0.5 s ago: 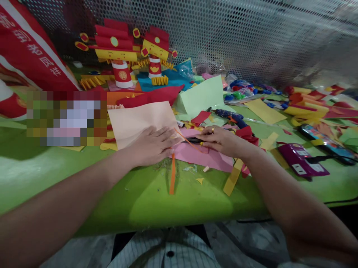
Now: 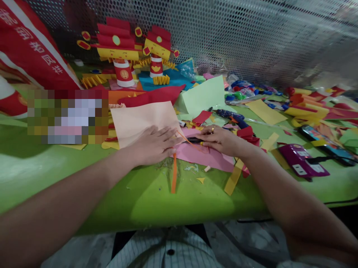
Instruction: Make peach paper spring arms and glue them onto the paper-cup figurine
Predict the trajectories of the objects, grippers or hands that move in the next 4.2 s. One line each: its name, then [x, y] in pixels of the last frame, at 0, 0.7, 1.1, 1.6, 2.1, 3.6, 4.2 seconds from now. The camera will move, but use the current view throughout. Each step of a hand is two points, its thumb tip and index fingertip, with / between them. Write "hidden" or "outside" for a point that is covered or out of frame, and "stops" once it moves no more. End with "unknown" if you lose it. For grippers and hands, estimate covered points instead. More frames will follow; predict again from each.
left hand: [175, 150]/[182, 139] [176, 150]/[183, 138] [176, 150]/[183, 138] [176, 150]/[184, 139] [166, 147]/[177, 140] stops

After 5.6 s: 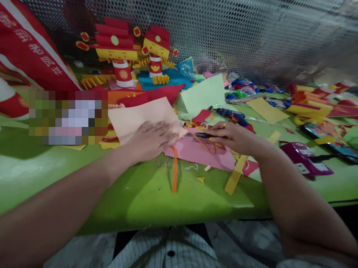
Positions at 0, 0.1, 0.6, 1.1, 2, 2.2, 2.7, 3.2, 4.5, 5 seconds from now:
peach paper sheet: [145, 122] [144, 121] [143, 122] [147, 125] [153, 127] stops
black utility knife: [205, 136] [216, 126] [240, 102] [246, 92] [198, 133] [202, 131] [202, 132] [202, 139] [195, 144] [195, 144]
left hand: [170, 142]/[177, 133] [169, 141]/[176, 133] [169, 141]/[171, 134] [169, 144]/[170, 142] unknown
right hand: [211, 137]/[200, 133] [218, 131]/[206, 126] [236, 111]/[234, 96] [243, 107]/[244, 89] [197, 140]/[191, 135] [203, 135]/[196, 130] [207, 135]/[198, 129] [204, 143]/[193, 136] [197, 147]/[188, 144] [197, 147]/[189, 144]

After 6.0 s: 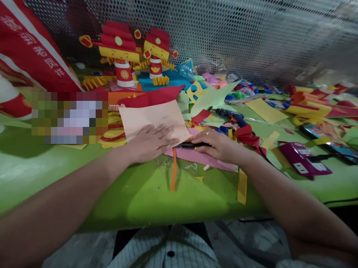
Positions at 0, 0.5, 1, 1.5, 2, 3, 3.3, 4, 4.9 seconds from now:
peach paper sheet: [154, 126] hidden hidden hidden hidden [155, 129] [156, 129] [159, 127] [163, 126]
black utility knife: [191, 145] [189, 145] [188, 145] [187, 146] [184, 147] stops
right hand: [197, 147]/[189, 145] [193, 148]/[186, 146] [192, 148]/[185, 145] [190, 148]/[182, 146] [189, 149]/[181, 147] [188, 149]/[179, 149] [188, 150]/[177, 148] [188, 150]/[180, 148] [189, 147]/[181, 146]

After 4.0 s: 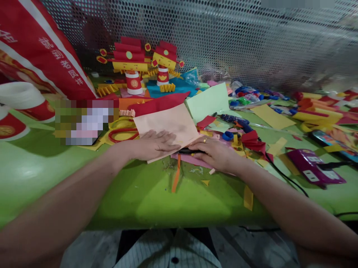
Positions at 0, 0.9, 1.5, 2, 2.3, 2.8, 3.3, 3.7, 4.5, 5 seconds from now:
peach paper sheet: [167, 130] [170, 130] [170, 130] [170, 130] [170, 129] [171, 129] [174, 126] stops

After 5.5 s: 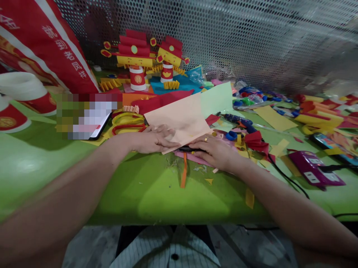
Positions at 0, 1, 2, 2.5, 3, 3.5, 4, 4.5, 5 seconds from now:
peach paper sheet: [179, 122] [178, 122] [177, 123] [171, 122] [156, 159] [169, 149] [177, 152] [186, 148] [199, 129]
black utility knife: [188, 149] [183, 152] [210, 138] [219, 128] [199, 139] [216, 139] stops
peach paper strip: hidden hidden hidden [152, 82] [164, 92] [147, 79] [128, 95] [132, 97] [132, 97]
left hand: [168, 150]/[178, 147] [168, 150]/[177, 147] [176, 150]/[167, 149] [132, 96]/[132, 101] [142, 104]/[142, 109] [134, 99]/[136, 102] [119, 104]/[114, 108] [167, 127]/[163, 120] [173, 134]/[181, 134]
right hand: [195, 151]/[186, 150] [190, 156]/[182, 154] [211, 142]/[204, 138] [214, 132]/[212, 127] [205, 142]/[198, 140] [186, 192]/[174, 159] [211, 144]/[201, 148] [213, 135]/[209, 134] [223, 124]/[219, 126]

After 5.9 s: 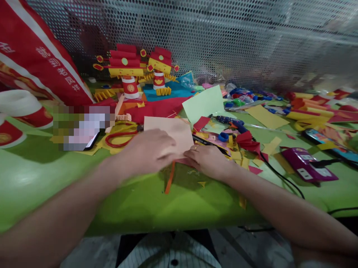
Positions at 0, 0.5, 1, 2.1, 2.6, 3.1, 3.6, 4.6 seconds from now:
left hand: [173, 152]/[171, 149] [172, 161]/[164, 164] [169, 160]/[159, 166] [164, 162]/[157, 169] [163, 166]/[151, 168] [147, 168]/[143, 171] [142, 173]/[145, 169] [146, 164]/[149, 167]
right hand: [188, 159]/[186, 159] [191, 157]/[191, 162] [189, 156]/[196, 163] [188, 160]/[194, 163] [194, 161]/[197, 165] [191, 159]/[193, 160] [190, 161]/[189, 164] [187, 168]/[185, 167]

